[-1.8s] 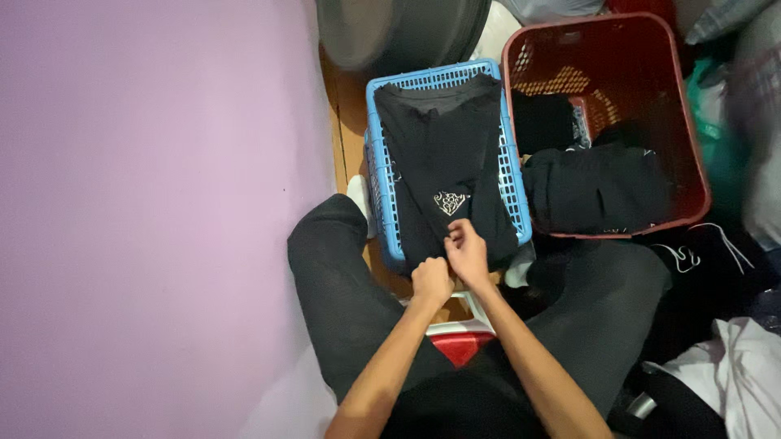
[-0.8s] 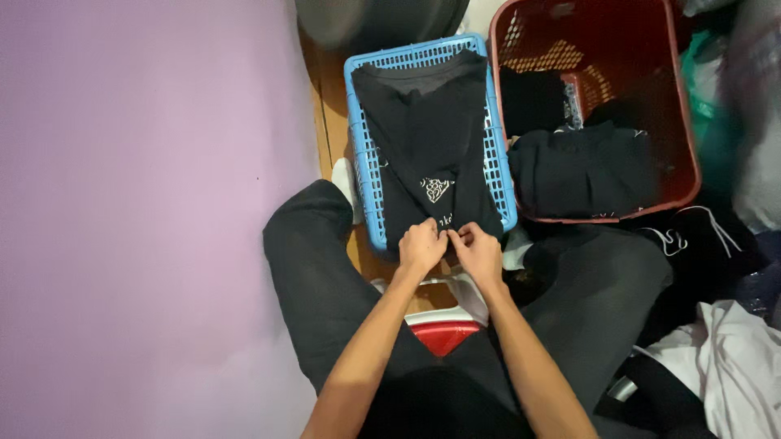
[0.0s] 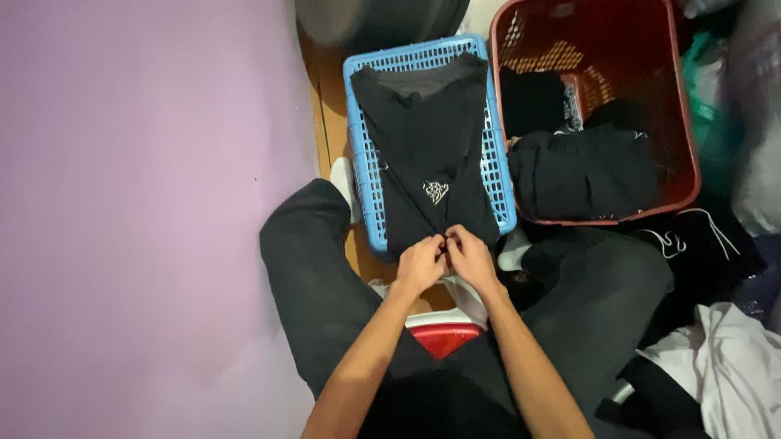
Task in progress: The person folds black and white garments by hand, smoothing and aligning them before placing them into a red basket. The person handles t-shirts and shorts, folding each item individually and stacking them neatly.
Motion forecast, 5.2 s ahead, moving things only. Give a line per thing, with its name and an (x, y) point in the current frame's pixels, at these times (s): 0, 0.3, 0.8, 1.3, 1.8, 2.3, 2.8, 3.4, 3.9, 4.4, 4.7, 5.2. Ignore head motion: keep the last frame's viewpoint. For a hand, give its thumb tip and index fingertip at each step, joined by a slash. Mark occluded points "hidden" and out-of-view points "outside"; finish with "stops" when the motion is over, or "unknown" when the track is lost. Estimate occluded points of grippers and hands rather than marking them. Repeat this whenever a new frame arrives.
black t-shirt with white print: (428, 155) (426, 155) (429, 157) (426, 164) (430, 173) (433, 182) (428, 164) (419, 158) (418, 159) (416, 153) stops
left hand: (444, 255)/(441, 247) (421, 271)/(410, 271) (413, 263)/(395, 256) (417, 268)/(407, 275) (429, 296)/(412, 290) (419, 249)/(415, 251) (394, 216)/(409, 228) (396, 179)/(374, 156) (395, 155)/(383, 160) (384, 144)/(376, 147) (413, 152)/(400, 152) (410, 136)/(399, 138)
right hand: (452, 240)/(450, 238) (495, 240)/(505, 232) (469, 264)/(478, 254) (470, 264)/(476, 255) (476, 267)/(491, 250) (486, 247)/(491, 218) (477, 212)/(478, 202) (453, 172)/(457, 155) (465, 148)/(471, 135) (458, 147)/(468, 136) (446, 149)/(451, 145) (466, 139)/(473, 130)

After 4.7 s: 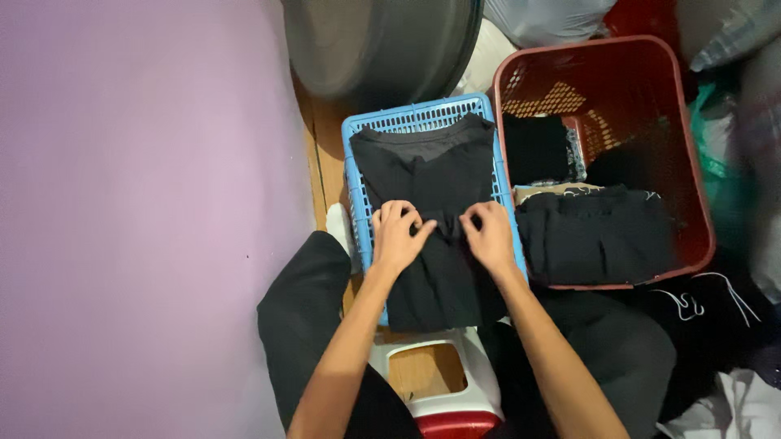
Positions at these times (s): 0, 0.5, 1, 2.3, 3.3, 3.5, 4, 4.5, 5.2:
black t-shirt with white print: (436, 219) (437, 219) (443, 221) (445, 262) (433, 242) (435, 244) (434, 248) stops
left hand: (431, 227)/(418, 225) (426, 204)/(414, 205) (439, 243)/(442, 228) (403, 256)/(394, 238) (400, 217)/(392, 200) (428, 240)/(414, 207) (414, 244)/(395, 213) (386, 251)/(365, 224) (389, 237)/(378, 236)
right hand: (464, 218)/(469, 214) (485, 208)/(492, 198) (486, 218)/(487, 201) (499, 240)/(506, 226) (464, 225)/(475, 194) (438, 239)/(442, 206) (451, 241)/(465, 207) (463, 242)/(480, 205) (390, 287)/(390, 262)

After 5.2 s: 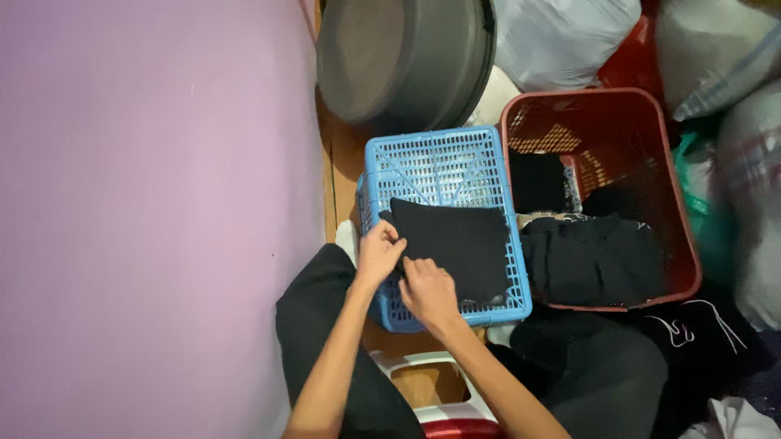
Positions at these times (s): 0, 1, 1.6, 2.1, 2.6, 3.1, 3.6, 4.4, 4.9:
left hand: (405, 236)/(395, 235) (411, 251)/(390, 227) (397, 230)/(389, 221) (402, 264)/(386, 261) (407, 283)/(398, 283) (404, 284)/(402, 283) (395, 277)/(400, 277) (406, 231)/(391, 232) (406, 235)/(380, 228)
right hand: (405, 280)/(406, 257) (495, 235)/(513, 212) (491, 214)/(502, 200) (476, 259)/(482, 234) (427, 301)/(422, 284) (408, 306)/(415, 298) (416, 310)/(411, 287) (466, 250)/(462, 224) (496, 239)/(516, 216)

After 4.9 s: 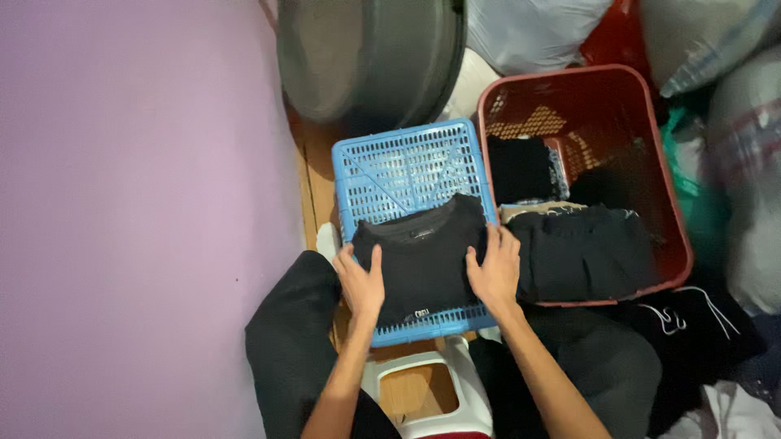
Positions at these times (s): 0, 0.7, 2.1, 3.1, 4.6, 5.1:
black t-shirt with white print: (423, 262) (433, 274) (519, 160) (516, 150) (543, 165) (543, 165)
left hand: (378, 249)/(350, 244) (400, 276)/(384, 274) (487, 174)/(468, 154) (497, 196)/(495, 147) (628, 325)/(631, 311) outside
right hand: (471, 248)/(490, 222) (464, 259)/(490, 245) (547, 169)/(554, 149) (518, 184)/(520, 153) (628, 399)/(628, 391) outside

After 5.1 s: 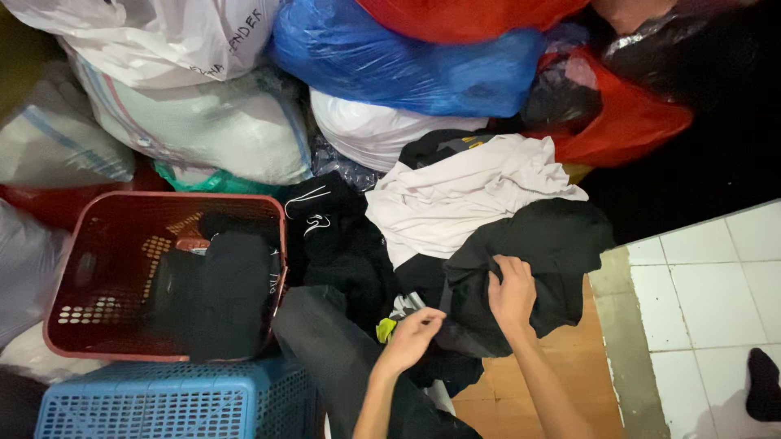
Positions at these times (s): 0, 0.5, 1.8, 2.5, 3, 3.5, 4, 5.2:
black shorts: (531, 268) (472, 299) outside outside outside outside outside outside
left hand: (440, 319)/(445, 316) (397, 311)/(411, 305) outside outside outside outside outside outside
right hand: (492, 272)/(496, 257) (442, 333)/(426, 317) outside/(239, 428) (257, 393)/(243, 406) (260, 427)/(243, 411) outside/(237, 438) (228, 425)/(219, 417) outside

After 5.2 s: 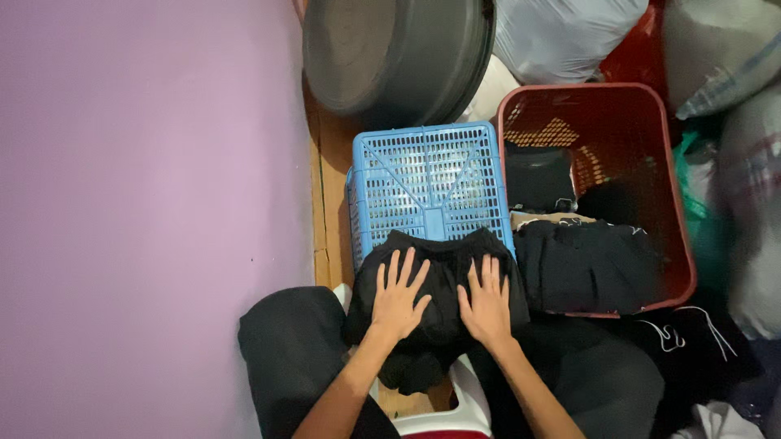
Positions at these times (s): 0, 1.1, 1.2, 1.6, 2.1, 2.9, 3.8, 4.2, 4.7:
black shorts: (439, 299) (441, 241) (443, 241) (437, 246) (443, 239) (445, 253) (465, 247) (467, 251) (466, 255)
left hand: (428, 296)/(426, 259) (427, 235)/(420, 200) (434, 287)/(434, 264) (461, 367)/(453, 349) (475, 352)/(478, 329) (515, 359)/(507, 347) (488, 356)/(488, 350) (489, 366)/(469, 322) (474, 356)/(459, 316)
right hand: (460, 287)/(474, 259) (489, 261)/(487, 245) (505, 304)/(505, 294) (474, 370)/(487, 371) (477, 346)/(477, 336) (533, 370)/(535, 376) (548, 345)/(555, 336) (520, 328)/(529, 330) (557, 319)/(560, 318)

